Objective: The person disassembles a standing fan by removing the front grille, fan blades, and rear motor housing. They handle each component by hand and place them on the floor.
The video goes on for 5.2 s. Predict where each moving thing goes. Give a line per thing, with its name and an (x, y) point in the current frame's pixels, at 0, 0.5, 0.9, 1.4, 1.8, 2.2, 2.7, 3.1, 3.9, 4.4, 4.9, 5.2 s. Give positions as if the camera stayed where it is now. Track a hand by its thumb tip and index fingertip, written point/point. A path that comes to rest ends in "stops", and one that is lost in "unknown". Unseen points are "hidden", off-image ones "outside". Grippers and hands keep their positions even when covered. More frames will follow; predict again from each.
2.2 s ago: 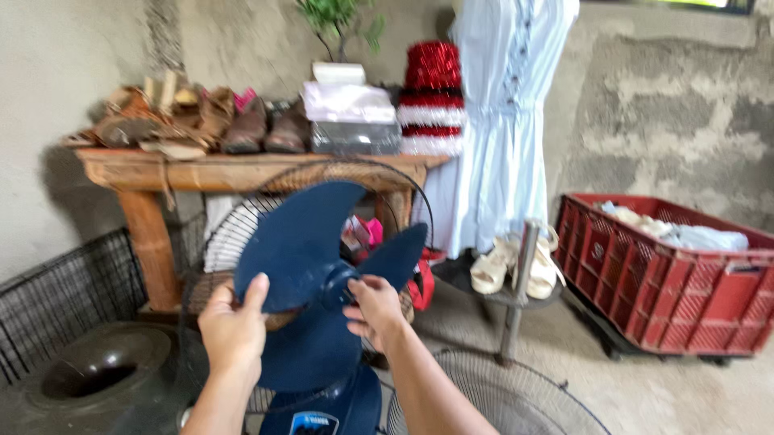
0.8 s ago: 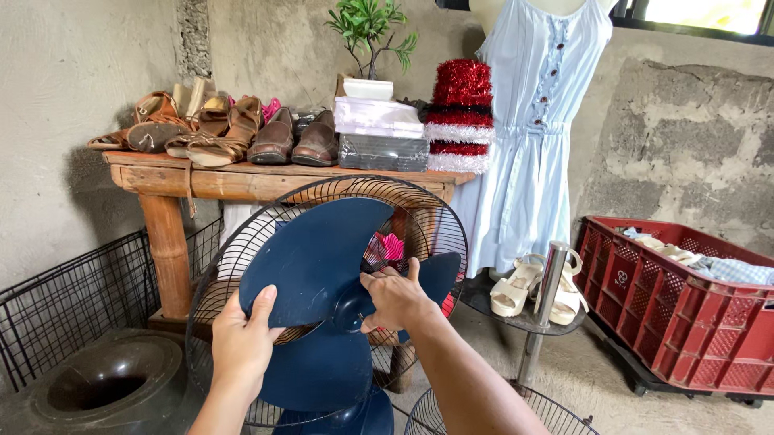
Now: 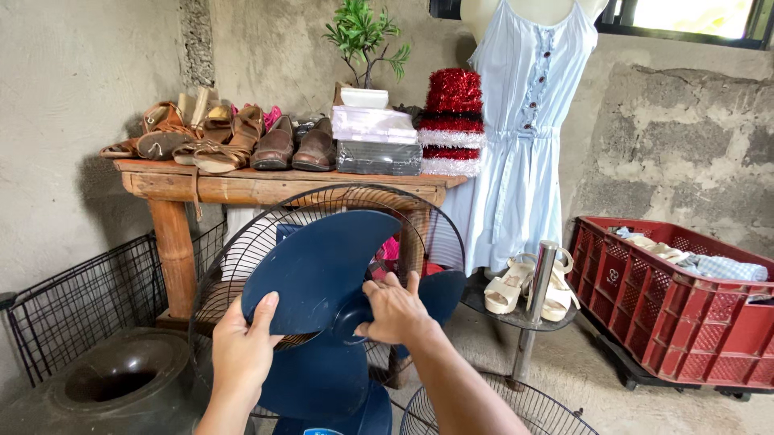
blue three-blade fan propeller: (350, 319) (360, 329) (381, 341) (474, 333) (522, 386) outside outside outside (482, 396) stops
black wire rear fan grille: (328, 304) (328, 304) (328, 304) (328, 304) (328, 304) (328, 304) (328, 304) (328, 304) (328, 304) (328, 304) (332, 295) (332, 289)
left hand: (271, 296)/(274, 296) (274, 301)/(277, 297) (283, 310)/(288, 309) (370, 342)/(353, 333) (443, 377)/(414, 368) (446, 431)/(451, 434) outside outside (330, 268)/(248, 229) (264, 302)/(254, 224) (229, 259)/(240, 224) (231, 253)/(240, 223)
right hand: (360, 336)/(370, 295) (373, 343)/(378, 296) (393, 356)/(392, 303) (423, 379)/(424, 314) (478, 391)/(461, 374) (458, 430)/(461, 428) outside outside/(497, 434) (365, 297)/(402, 232) (327, 325)/(358, 261) (332, 300)/(359, 286) (331, 284)/(355, 279)

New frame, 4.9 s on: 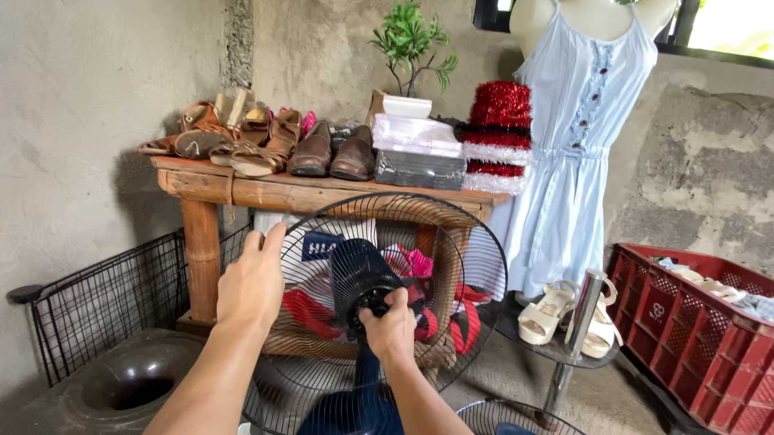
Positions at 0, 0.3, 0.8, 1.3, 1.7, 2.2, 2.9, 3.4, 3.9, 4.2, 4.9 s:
left hand: (266, 262)/(278, 226) (268, 256)/(278, 225) (267, 267)/(276, 234) (271, 271)/(284, 239) (267, 278)/(278, 244) (266, 294)/(269, 252) (262, 297)/(265, 257) (258, 297)/(264, 262) stops
right hand: (364, 311)/(391, 298) (364, 294)/(388, 290) (364, 303)/(390, 300) (365, 316)/(383, 293) (371, 325)/(370, 318) (376, 289)/(382, 299) (376, 330)/(372, 329) (378, 292)/(388, 303) (372, 310)/(369, 304) (380, 298)/(387, 315) (403, 297)/(401, 297)

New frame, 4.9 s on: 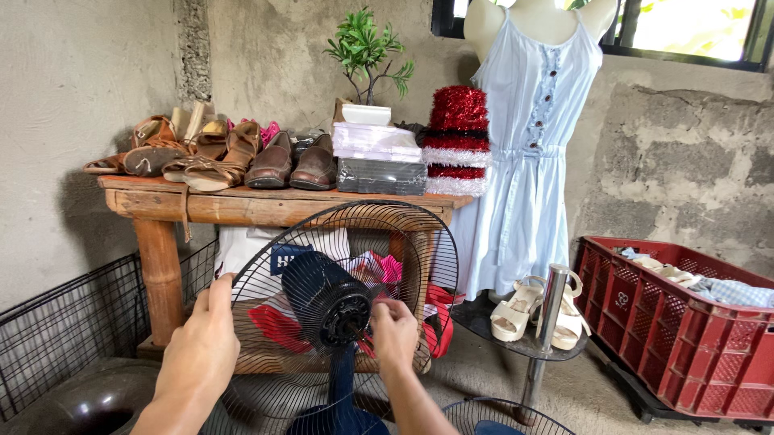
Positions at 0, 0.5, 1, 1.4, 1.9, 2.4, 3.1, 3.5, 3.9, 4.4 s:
right hand: (374, 307)/(373, 307) (341, 337)/(354, 310) (359, 315)/(369, 323) (338, 338)/(349, 316) (356, 306)/(364, 319) (377, 303)/(382, 314) (356, 307)/(369, 316) (353, 316)/(363, 313) (334, 331)/(361, 314) (345, 333)/(357, 314)

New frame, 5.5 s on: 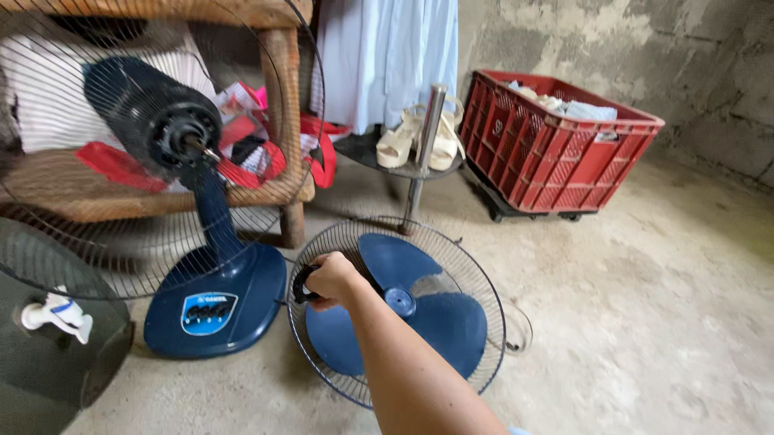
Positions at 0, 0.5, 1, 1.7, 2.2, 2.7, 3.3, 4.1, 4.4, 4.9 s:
black wire rear fan grille: hidden hidden (154, 148) (6, 135) (9, 141) (90, 174) (379, 284) (411, 299) (427, 303) (407, 281)
black plastic lock nut: (305, 284) (349, 336) (291, 235) (180, 162) (200, 183) (251, 191) hidden hidden hidden hidden
right hand: (309, 283)/(302, 276) (350, 336)/(358, 336) (278, 246)/(286, 228) (179, 179)/(191, 152) (194, 192)/(210, 173) (242, 198)/(270, 186) (286, 226)/(299, 227) (357, 368)/(345, 358) (369, 402)/(347, 339) (363, 392)/(342, 338)

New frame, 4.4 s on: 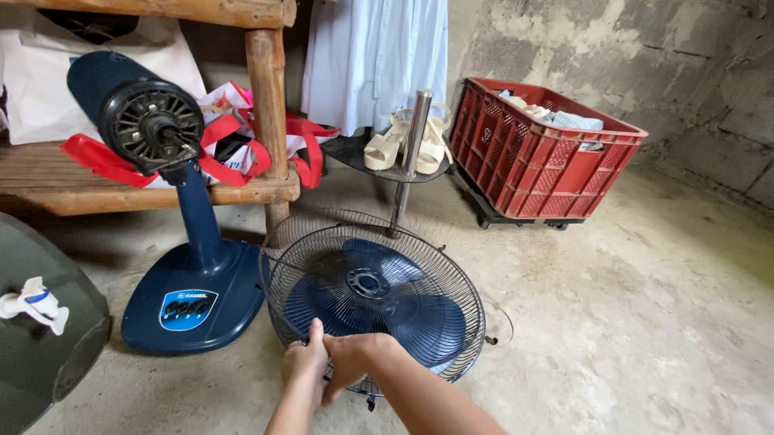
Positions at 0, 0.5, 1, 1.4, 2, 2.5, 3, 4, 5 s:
black wire rear fan grille: (368, 294) (346, 266) (188, 200) stops
blue fan stand with motor: (190, 196) (190, 196) (190, 196) (190, 196) (190, 196) (167, 200) (166, 195) (153, 181) (127, 204)
left hand: (313, 321)/(307, 348) (308, 331)/(272, 319) (307, 357)/(284, 322) (210, 253)/(192, 183) outside (34, 185)/(44, 102) (60, 161)/(68, 114) (52, 134)/(60, 108) outside
right hand: (333, 410)/(316, 346) (329, 400)/(312, 345) (322, 384)/(297, 348) (269, 272)/(260, 205) (172, 177)/(157, 70) (147, 187)/(144, 156) (152, 186)/(144, 173) (82, 101)/(97, 88) (52, 148)/(48, 144)

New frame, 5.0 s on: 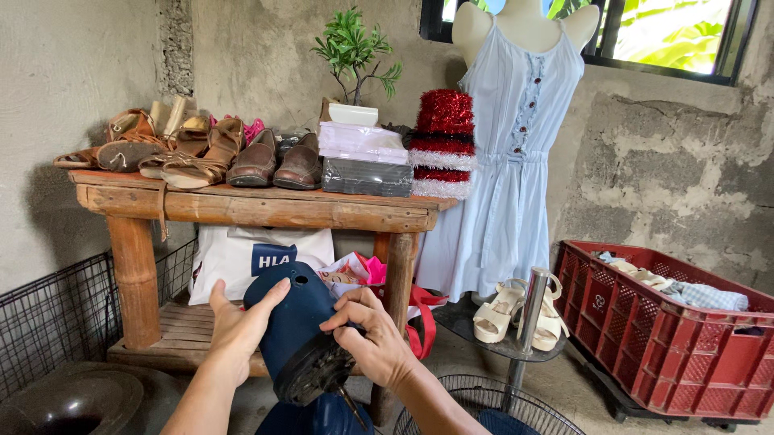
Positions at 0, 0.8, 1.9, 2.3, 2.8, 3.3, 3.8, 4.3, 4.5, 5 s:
blue fan stand with motor: (305, 344) (347, 349) (386, 347) (384, 351) (366, 345) (320, 332) (327, 325) (314, 328) stops
left hand: (287, 286)/(232, 283) (341, 293)/(308, 297) (379, 293)/(346, 293) (375, 299)/(349, 298) (346, 289)/(321, 285) (311, 293)/(304, 277) (311, 311)/(303, 305) (310, 318)/(293, 294) (307, 311)/(295, 289) (313, 315)/(290, 302)
right hand: (337, 333)/(330, 327) (399, 322)/(385, 306) (414, 282)/(400, 286) (418, 265)/(409, 288) (374, 318)/(384, 277) (313, 305)/(312, 285) (330, 292)/(322, 286) (307, 305)/(302, 283) (309, 311)/(306, 281) (317, 302)/(315, 282)

